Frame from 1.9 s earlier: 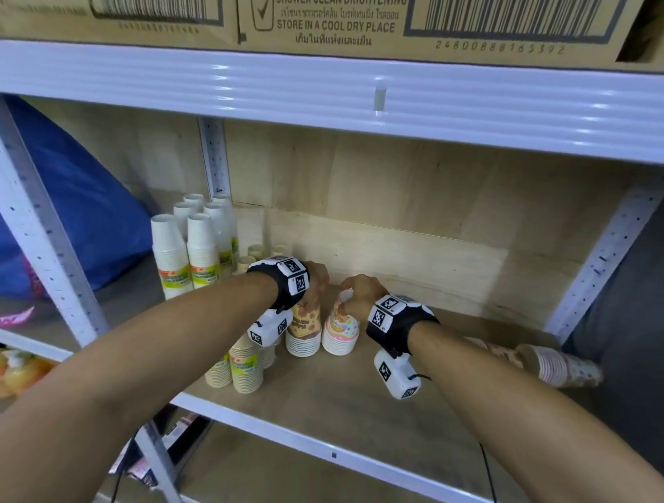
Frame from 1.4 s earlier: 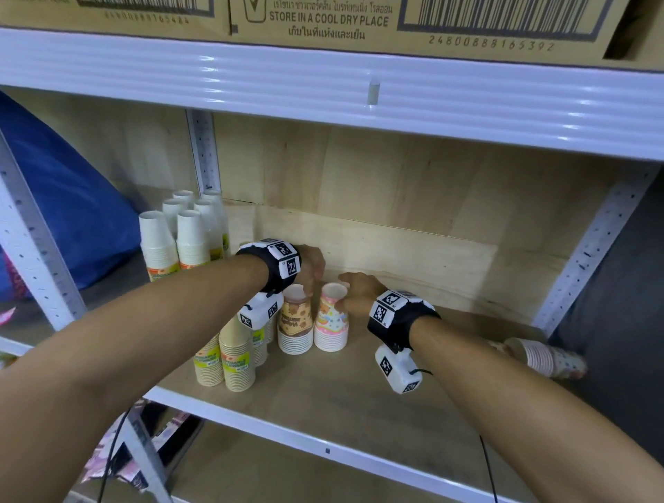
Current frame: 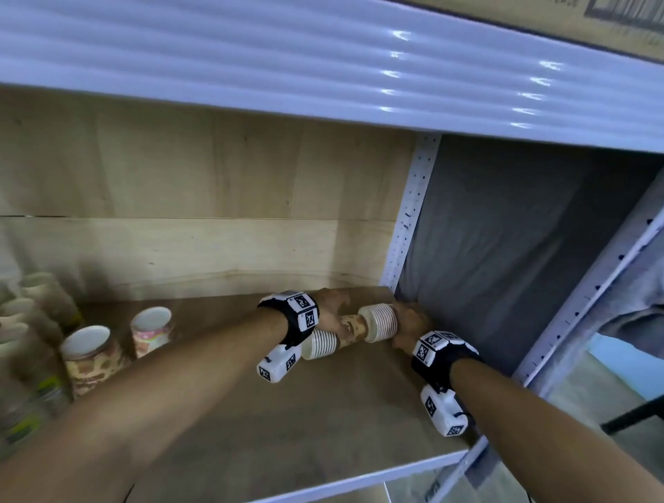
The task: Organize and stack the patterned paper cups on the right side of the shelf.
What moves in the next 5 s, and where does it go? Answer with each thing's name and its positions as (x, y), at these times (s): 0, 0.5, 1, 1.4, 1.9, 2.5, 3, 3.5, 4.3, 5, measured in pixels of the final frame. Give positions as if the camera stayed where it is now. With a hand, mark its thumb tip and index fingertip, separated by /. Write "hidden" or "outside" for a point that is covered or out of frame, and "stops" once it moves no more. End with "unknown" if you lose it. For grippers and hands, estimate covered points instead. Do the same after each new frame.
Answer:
brown patterned cup stack: (337, 336) (324, 332) (322, 332) (314, 313) (290, 320) (285, 343) (286, 345) (283, 313) (288, 280) (288, 281)
pink patterned cup stack: hidden (370, 316) (371, 316) (365, 312) (333, 328) (329, 349) (327, 352) (323, 318) (320, 279) (319, 276)
left hand: (354, 335)/(348, 297) (320, 345)/(326, 315) (310, 346)/(326, 315) (319, 328)/(322, 292) (305, 330)/(293, 291) (299, 333)/(288, 299) (303, 310)/(297, 296) (293, 284)/(290, 270) (302, 265)/(298, 246) (302, 260)/(298, 243)

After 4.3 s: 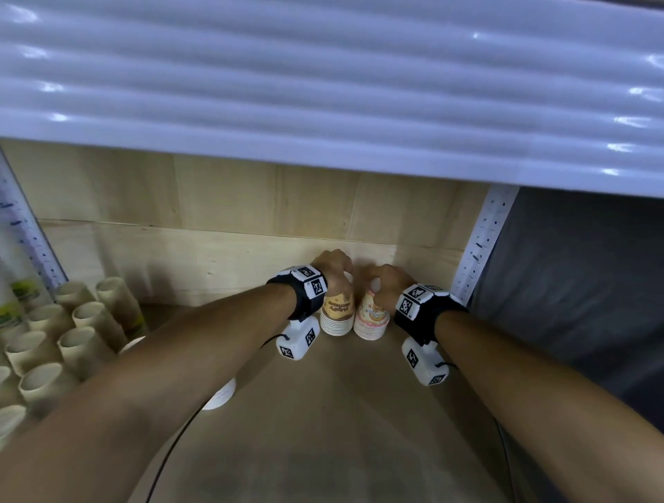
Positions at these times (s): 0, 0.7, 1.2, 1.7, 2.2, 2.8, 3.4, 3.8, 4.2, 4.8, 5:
brown patterned cup stack: (133, 343) (133, 343) (133, 343) (133, 343) (133, 343) (145, 366) (159, 393) (225, 362) (300, 352) (341, 351) (342, 352)
pink patterned cup stack: (220, 395) (220, 395) (220, 395) (220, 395) (220, 395) (183, 390) (202, 392) (280, 371) (357, 366) (388, 361) (387, 359)
brown patterned cup stack: (337, 308) (338, 310) (341, 295) stops
pink patterned cup stack: (372, 313) (373, 311) (377, 286) stops
left hand: (354, 292)/(351, 270) (354, 286)/(352, 266) (323, 275)/(321, 253) (210, 290)/(210, 265) (165, 347)/(172, 313) unknown
right hand: (377, 291)/(367, 279) (378, 291)/(366, 283) (349, 281)/(350, 263) (262, 297)/(251, 278) (195, 340)/(190, 314) (182, 349)/(199, 327) (211, 343)/(217, 313) (288, 322)/(287, 297) (357, 319)/(346, 304) (381, 311)/(372, 308) (379, 310)/(369, 299)

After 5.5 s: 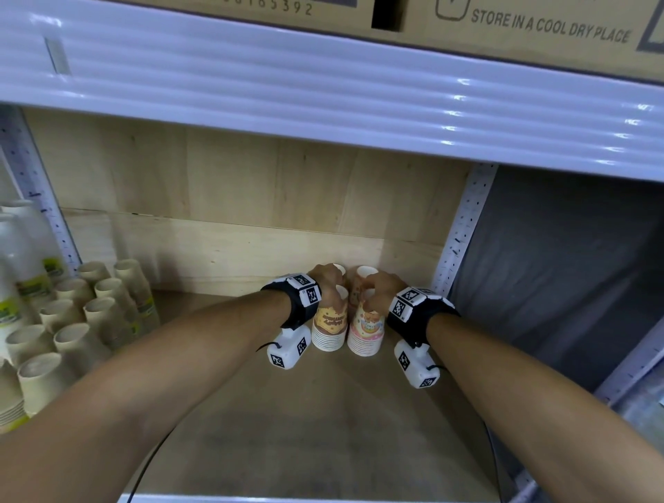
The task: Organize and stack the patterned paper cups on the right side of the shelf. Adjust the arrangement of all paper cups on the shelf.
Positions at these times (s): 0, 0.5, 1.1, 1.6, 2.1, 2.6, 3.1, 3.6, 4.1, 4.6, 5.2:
brown patterned cup stack: (330, 322) (332, 319) (309, 327) stops
pink patterned cup stack: (366, 327) (366, 320) (344, 352) stops
tan cup stack with label: outside outside outside outside outside outside outside outside (18, 455) (161, 326) (219, 275)
tan cup stack with label: outside outside outside outside outside outside outside outside (113, 413) (214, 332) (249, 275)
left hand: (343, 308)/(339, 284) (345, 304)/(339, 286) (313, 280)/(310, 253) (167, 269)/(166, 246) (4, 345)/(14, 323) outside/(0, 351) outside/(11, 362) outside/(16, 371) (78, 366)/(95, 346) (185, 287)/(197, 274) (233, 255)/(236, 247)
right hand: (361, 300)/(360, 286) (362, 295)/(358, 278) (345, 278)/(347, 265) (212, 269)/(212, 245) (47, 332)/(47, 314) (8, 389)/(16, 370) (20, 391)/(22, 373) (30, 399)/(33, 378) (140, 344)/(144, 331) (231, 294)/(232, 282) (268, 254)/(268, 248)

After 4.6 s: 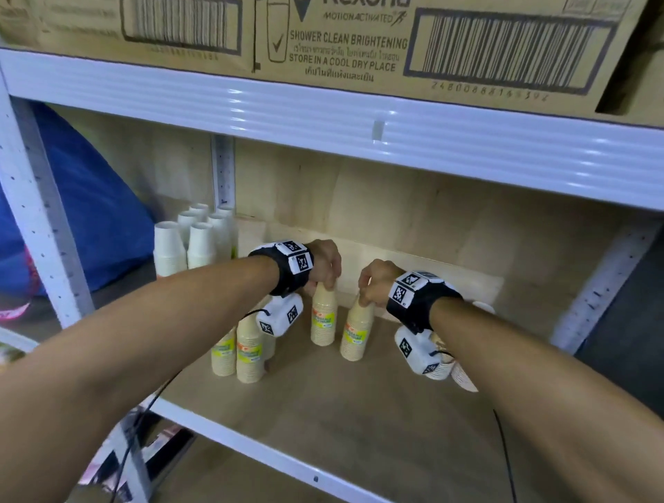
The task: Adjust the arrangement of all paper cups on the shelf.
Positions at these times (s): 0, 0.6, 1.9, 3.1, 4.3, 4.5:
tan cup stack with label: (324, 313) (355, 285) stops
tan cup stack with label: (357, 329) (379, 292) stops
tan cup stack with label: (223, 353) (223, 353) (223, 353) (223, 353) (224, 346) (239, 345)
tan cup stack with label: (249, 349) (249, 349) (249, 349) (249, 349) (250, 353) (267, 355)
left hand: (330, 287)/(337, 279) (360, 269)/(361, 262) (354, 262)/(357, 247) (234, 296)/(238, 281) (232, 313)/(240, 298) (249, 312)/(255, 299)
right hand: (364, 301)/(364, 292) (391, 273)/(391, 268) (382, 264)/(383, 250) (242, 309)/(246, 293) (258, 315)/(261, 311) (275, 315)/(281, 305)

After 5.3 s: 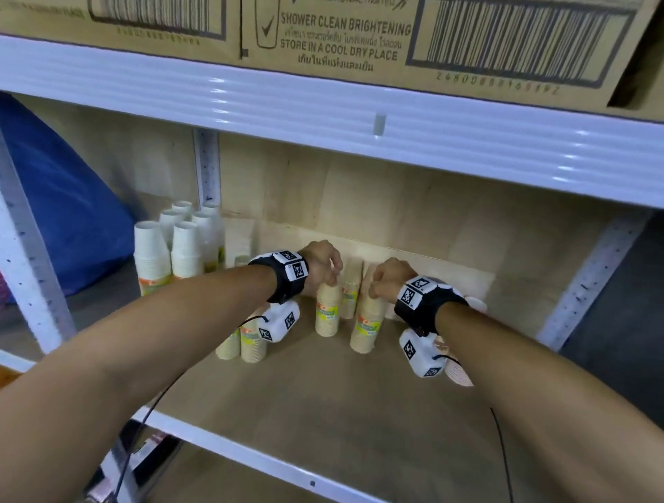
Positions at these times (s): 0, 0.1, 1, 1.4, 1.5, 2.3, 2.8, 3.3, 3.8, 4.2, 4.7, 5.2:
tan cup stack with label: (328, 307) (335, 302) (348, 294) (347, 293) (347, 294) (337, 293) stops
tan cup stack with label: (367, 322) (376, 318) (388, 286) (385, 285) (385, 284) (349, 288) stops
tan cup stack with label: (228, 346) (228, 346) (228, 346) (228, 346) (228, 346) (228, 346) (228, 346) (215, 324) (212, 325) (217, 328) (261, 330) (326, 325)
tan cup stack with label: (253, 340) (253, 340) (253, 340) (253, 340) (253, 340) (253, 340) (253, 340) (246, 328) (242, 328) (248, 337) (293, 338) (361, 338)
left hand: (333, 283)/(336, 272) (342, 280)/(344, 269) (358, 281)/(359, 276) (358, 284)/(360, 275) (358, 284)/(359, 275) (300, 261)/(301, 247) (246, 279)/(249, 271) (239, 287)/(235, 286) (228, 291)/(235, 282) (232, 294)/(243, 284) (276, 294)/(285, 285) (339, 292)/(348, 283)
right hand: (371, 295)/(376, 290) (377, 293)/(383, 285) (396, 277)/(396, 274) (395, 273)/(396, 266) (396, 271)/(399, 263) (335, 259)/(333, 247) (260, 280)/(266, 276) (244, 301)/(251, 290) (249, 301)/(256, 293) (256, 304)/(266, 294) (304, 306)/(314, 299) (371, 309)/(379, 302)

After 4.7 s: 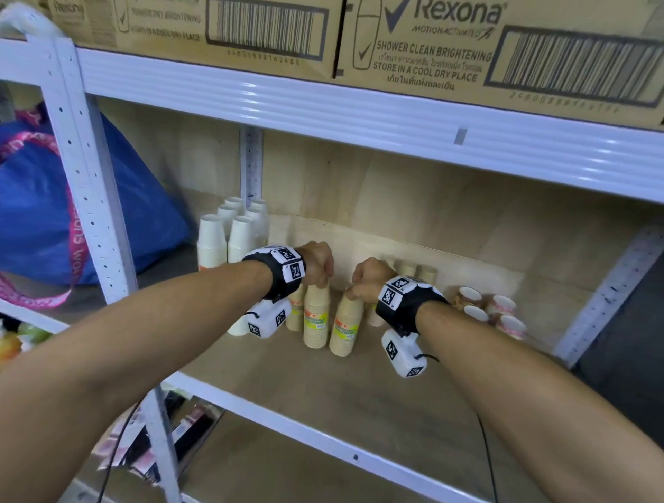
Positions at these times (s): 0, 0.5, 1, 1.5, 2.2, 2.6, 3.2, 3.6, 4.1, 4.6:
tan cup stack with label: (316, 315) (374, 313) (408, 299) (410, 293) (408, 293) (405, 283) stops
tan cup stack with label: (345, 324) (406, 326) (434, 316) (431, 303) (430, 295) (425, 288) stops
left hand: (322, 284)/(329, 277) (379, 285)/(386, 277) (410, 276)/(416, 274) (414, 273)/(417, 272) (413, 278)/(414, 274) (405, 265)/(407, 255) (330, 247)/(330, 234) (297, 253)/(297, 241) (287, 257)/(284, 260) (286, 264)/(286, 265)
right hand: (350, 296)/(357, 290) (410, 301)/(417, 296) (434, 298)/(440, 294) (430, 290)/(433, 283) (430, 282)/(429, 277) (427, 266)/(435, 263) (353, 253)/(354, 242) (311, 258)/(315, 253) (297, 267)/(300, 272) (296, 271)/(300, 273)

